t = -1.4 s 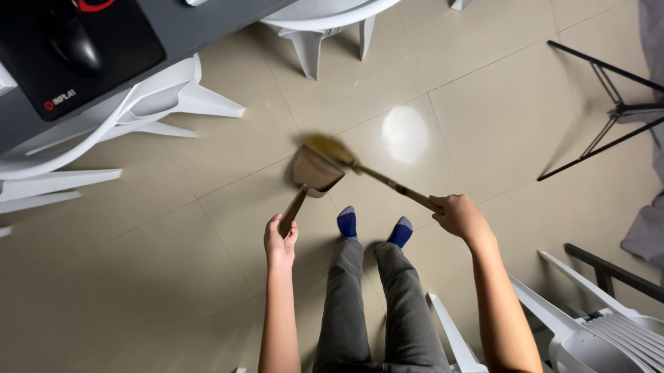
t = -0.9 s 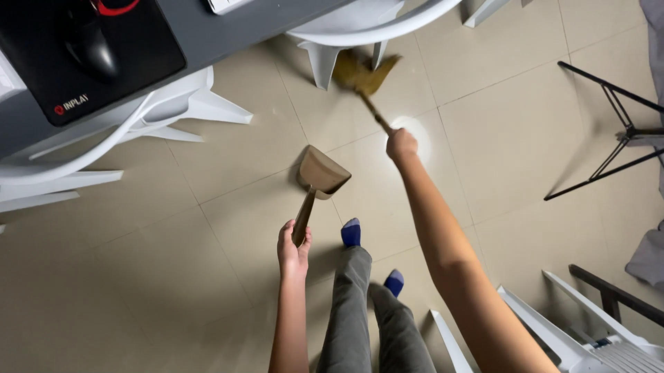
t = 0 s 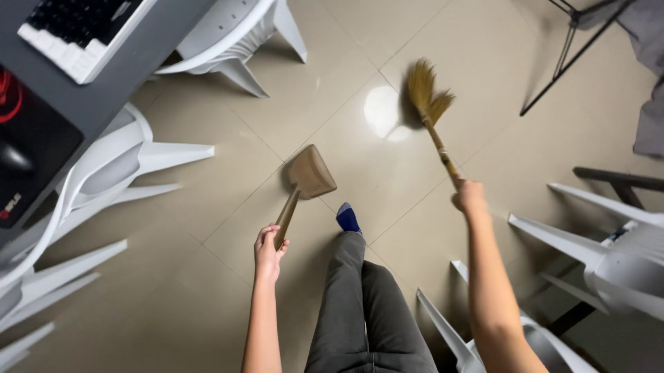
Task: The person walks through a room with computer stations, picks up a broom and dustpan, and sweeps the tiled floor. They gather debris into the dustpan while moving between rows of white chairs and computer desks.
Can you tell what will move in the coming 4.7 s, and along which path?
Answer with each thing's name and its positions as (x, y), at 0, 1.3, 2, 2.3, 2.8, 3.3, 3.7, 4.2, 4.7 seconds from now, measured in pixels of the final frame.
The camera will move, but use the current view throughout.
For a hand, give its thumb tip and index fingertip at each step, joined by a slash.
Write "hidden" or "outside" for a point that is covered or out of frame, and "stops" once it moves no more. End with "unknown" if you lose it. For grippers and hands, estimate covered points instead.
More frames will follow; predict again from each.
straw broom with yellow handle: (430, 126) (400, 240) (487, 293) (424, 285) (536, 316) (539, 291) (525, 268) (580, 305) (523, 262)
brown long-handled dustpan: (302, 184) (371, 221) (412, 258) (417, 269) (486, 275) (558, 265) (556, 260) (559, 255) (554, 246)
left hand: (272, 231)/(277, 230) (323, 228)/(327, 228) (367, 260)/(369, 263) (380, 265)/(381, 267) (446, 266)/(446, 268) (536, 254)/(529, 257) (546, 249)/(540, 251) (546, 234)/(541, 237) (541, 223)/(536, 228)
right hand: (462, 194)/(458, 180) (418, 295)/(416, 281) (467, 326)/(467, 321) (427, 354)/(432, 336) (469, 351)/(483, 349) (502, 290)/(502, 291) (487, 319)/(497, 308) (523, 319)/(530, 319) (481, 346)/(488, 335)

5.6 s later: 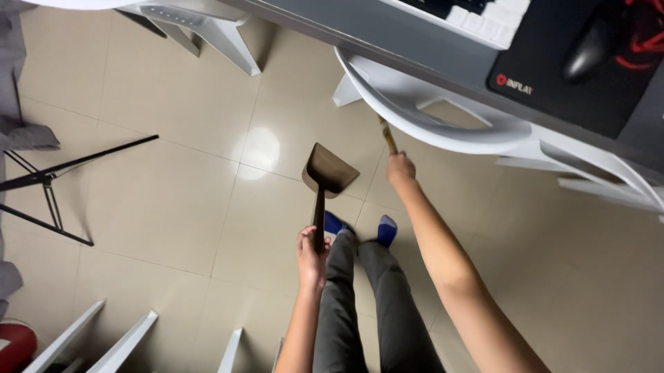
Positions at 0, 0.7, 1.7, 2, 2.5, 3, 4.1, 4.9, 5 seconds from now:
straw broom with yellow handle: (386, 131) (474, 184) (530, 141) (490, 170) (588, 280) (516, 280) (510, 341) (256, 274) (237, 294)
brown long-handled dustpan: (324, 182) (371, 213) (478, 207) (487, 216) (492, 272) (503, 305) (455, 329) (235, 294) (228, 296)
left hand: (308, 232)/(314, 228) (340, 260)/(346, 255) (452, 255)/(458, 250) (467, 256)/(470, 251) (456, 303)/(463, 299) (476, 321)/(479, 318) (442, 368)/(444, 360) (227, 332)/(233, 323) (222, 338)/(228, 329)
right hand: (393, 161)/(396, 154) (523, 254)/(516, 234) (530, 148)/(532, 149) (504, 213)/(504, 212) (648, 352)/(641, 328) (552, 324)/(544, 307) (605, 370)/(578, 349) (322, 252)/(309, 251) (315, 267)/(296, 261)

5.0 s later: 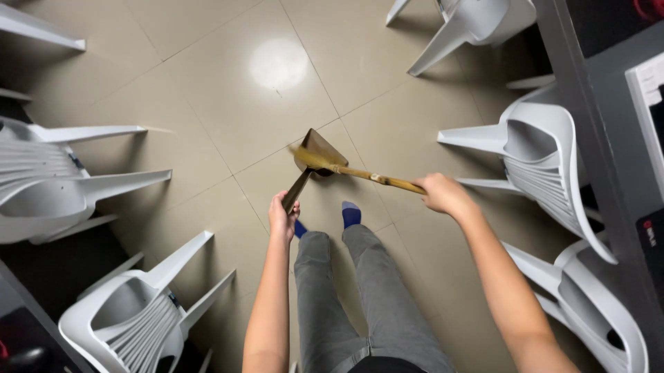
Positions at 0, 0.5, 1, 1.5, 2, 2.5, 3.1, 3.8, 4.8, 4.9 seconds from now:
straw broom with yellow handle: (343, 170) (343, 96) (308, 223) (298, 157) (267, 255) (218, 166) (222, 270) (229, 258) (207, 267) (211, 273)
brown long-handled dustpan: (309, 169) (293, 204) (282, 234) (274, 259) (268, 267) (252, 280) (245, 287) (236, 316) (221, 335) (224, 334)
left hand: (280, 194)/(286, 192) (276, 254)/(281, 249) (273, 270)/(278, 264) (274, 308)/(278, 301) (272, 311)/(276, 304) (266, 323)/(269, 315) (262, 333)/(264, 325) (260, 343)/(260, 335) (249, 353)/(250, 343) (250, 350)/(251, 342)
right hand: (425, 197)/(410, 183) (388, 134)/(384, 130) (379, 207)/(364, 202) (338, 175)/(336, 168) (329, 222)/(315, 216) (259, 168)/(254, 162) (265, 227)/(252, 222) (246, 226)/(247, 226) (220, 263)/(212, 262) (238, 261)/(228, 259)

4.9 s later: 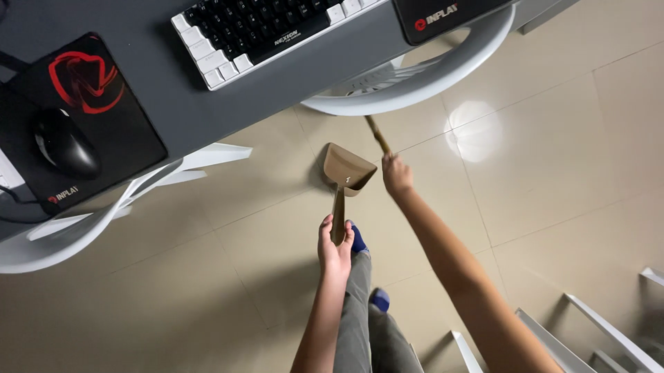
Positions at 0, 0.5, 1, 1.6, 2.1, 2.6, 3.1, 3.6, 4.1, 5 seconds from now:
straw broom with yellow handle: (372, 126) (375, 186) (379, 168) (315, 108) (291, 138) (297, 191) (374, 192) (258, 266) (291, 195) (540, 213)
brown long-handled dustpan: (342, 180) (342, 190) (322, 208) (286, 212) (274, 213) (274, 230) (239, 270) (222, 273) (213, 282) (384, 226)
left hand: (327, 220)/(332, 216) (334, 219)/(334, 219) (316, 247)/(318, 244) (292, 265)/(292, 256) (289, 265)/(289, 257) (275, 285)/(278, 277) (245, 319)/(246, 311) (210, 316)/(212, 310) (199, 323)/(206, 318) (358, 281)/(352, 264)
right hand: (389, 166)/(390, 152) (485, 250)/(481, 229) (433, 202)/(432, 191) (351, 137)/(340, 116) (343, 166)/(342, 154) (409, 217)/(391, 197) (396, 225)/(400, 218) (355, 298)/(348, 279) (336, 229)/(336, 224) (601, 275)/(593, 264)

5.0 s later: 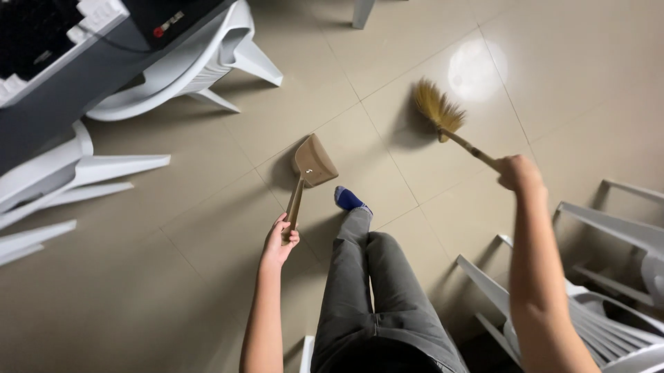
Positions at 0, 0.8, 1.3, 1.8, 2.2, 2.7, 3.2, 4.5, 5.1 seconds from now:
straw broom with yellow handle: (447, 133) (473, 215) (422, 240) (476, 305) (426, 294) (459, 332) (477, 345) (406, 355) (397, 314)
brown long-handled dustpan: (306, 172) (354, 186) (376, 212) (385, 220) (398, 237) (418, 261) (445, 277) (414, 298) (406, 298)
left hand: (288, 224)/(285, 212) (321, 215)/(316, 204) (338, 232)/(335, 221) (344, 232)/(347, 223) (357, 238)/(358, 228) (385, 255)/(384, 243) (414, 271)/(409, 257) (391, 281)/(391, 271) (388, 284)/(386, 277)
right hand: (504, 176)/(499, 168) (528, 297)/(518, 277) (444, 287)/(440, 282) outside/(478, 366) (415, 322)/(413, 321) outside (450, 340)/(451, 342) (361, 340)/(362, 346) (342, 320)/(354, 322)

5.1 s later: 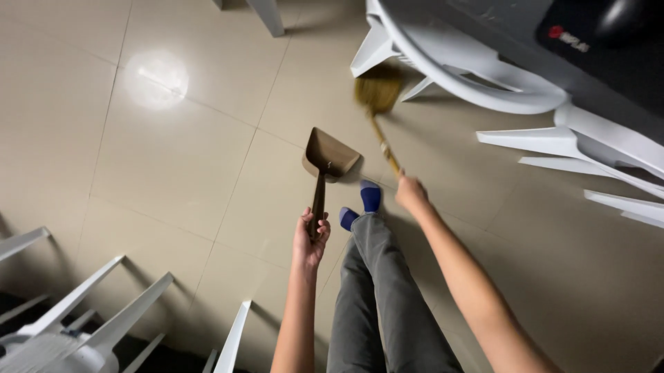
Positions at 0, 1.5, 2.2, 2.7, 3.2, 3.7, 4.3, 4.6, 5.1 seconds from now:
straw broom with yellow handle: (372, 118) (271, 126) (330, 111) (260, 152) (351, 81) (259, 169) (275, 152) (224, 190) (159, 88)
brown long-handled dustpan: (324, 168) (254, 122) (234, 168) (223, 181) (234, 171) (238, 170) (224, 197) (215, 198) (207, 220)
left hand: (310, 216)/(311, 207) (220, 163)/(228, 158) (215, 217)/(219, 209) (211, 230)/(215, 222) (217, 218)/(223, 210) (217, 208)/(225, 203) (215, 235)/(221, 229) (212, 243)/(217, 235) (217, 264)/(225, 254)
right hand: (403, 188)/(405, 166) (359, 182)/(351, 161) (359, 155)/(354, 148) (372, 214)/(366, 187) (371, 132)/(369, 130) (364, 225)/(359, 200) (328, 180)/(319, 170) (313, 191)/(299, 176) (229, 91)/(222, 86)

